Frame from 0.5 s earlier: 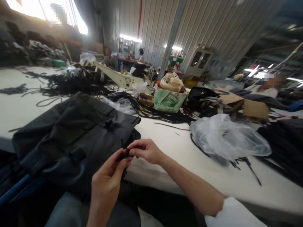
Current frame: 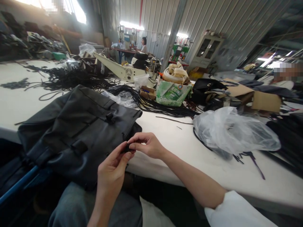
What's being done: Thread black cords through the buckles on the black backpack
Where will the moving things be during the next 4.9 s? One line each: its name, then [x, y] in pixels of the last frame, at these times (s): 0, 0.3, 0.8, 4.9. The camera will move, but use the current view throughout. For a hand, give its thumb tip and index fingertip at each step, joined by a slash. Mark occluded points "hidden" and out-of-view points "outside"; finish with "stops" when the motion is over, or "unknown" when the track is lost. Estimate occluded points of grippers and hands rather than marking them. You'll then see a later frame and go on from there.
left hand: [130, 152]/[125, 143] [130, 153]/[126, 143] [131, 152]/[126, 143] [131, 146]/[126, 141]
right hand: [129, 148]/[128, 144] [129, 146]/[128, 144] [129, 145]/[127, 144] [131, 142]/[129, 141]

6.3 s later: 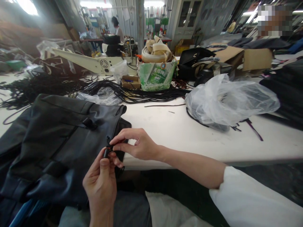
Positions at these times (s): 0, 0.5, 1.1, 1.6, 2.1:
right hand: [113, 148]/[111, 146] [112, 155]/[110, 155] [116, 153]/[114, 154] stops

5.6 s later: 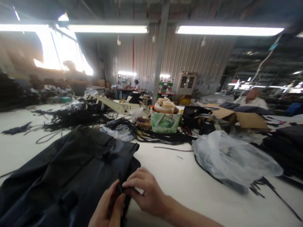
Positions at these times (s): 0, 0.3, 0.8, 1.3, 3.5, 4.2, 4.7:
black drawstring cord: [122, 186] [121, 185] [121, 189] [122, 190] hidden [92, 157] [81, 160]
black plastic cord lock: hidden [119, 188] [119, 192] [120, 192] [122, 188] [97, 162] [86, 167]
right hand: [125, 188]/[123, 185] [124, 188]/[122, 186] [123, 192]/[123, 193] [124, 192]/[124, 194] [118, 203]/[121, 183] [94, 179]/[101, 146] [74, 175]/[79, 158]

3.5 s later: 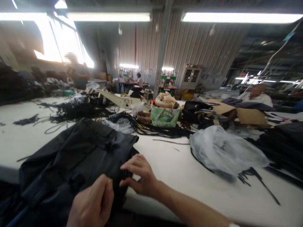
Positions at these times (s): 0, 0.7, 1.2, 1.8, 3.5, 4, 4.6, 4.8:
black drawstring cord: hidden [95, 149] [86, 151] [86, 152] hidden hidden [102, 167] [99, 162]
black plastic cord lock: [122, 177] [99, 154] [90, 157] [101, 165] hidden hidden hidden hidden
right hand: [118, 188]/[121, 172] [98, 167]/[103, 140] [81, 164]/[84, 150] [96, 170]/[97, 161] [132, 174]/[135, 165] [231, 146]/[227, 146] [205, 135]/[208, 134] [219, 142]/[218, 149]

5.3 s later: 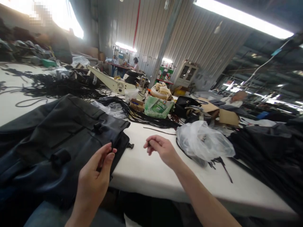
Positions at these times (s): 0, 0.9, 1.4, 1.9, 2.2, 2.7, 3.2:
black drawstring cord: [110, 148] [124, 158] [125, 160] [124, 159] [123, 159] [117, 168] [122, 160]
small black cord end cap: [148, 144] [130, 143] [130, 144] [130, 146] [127, 151] [118, 167] [106, 172]
left hand: [112, 153]/[110, 145] [125, 164]/[123, 154] [126, 167]/[126, 159] [123, 170]/[123, 162] [124, 168]/[120, 160] [121, 172]/[119, 165] [106, 173]/[102, 168]
right hand: [151, 140]/[147, 140] [130, 147]/[130, 142] [130, 148]/[130, 143] [129, 148]/[129, 145] [126, 156]/[127, 148] [120, 171]/[120, 168] [127, 166]/[130, 160]

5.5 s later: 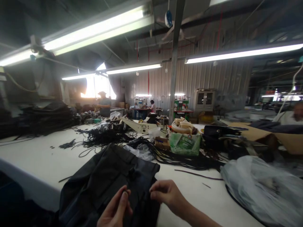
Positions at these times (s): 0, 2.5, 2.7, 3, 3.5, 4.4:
black drawstring cord: [142, 197] [132, 186] [136, 187] [138, 186] [136, 189] [137, 191]
small black cord end cap: [127, 191] hidden hidden [133, 186] [133, 188] [135, 189]
right hand: [150, 197]/[150, 193] [137, 187]/[137, 184] [140, 183]/[139, 181] [143, 184]/[140, 180] [139, 188]/[137, 188] [139, 190]/[139, 191]

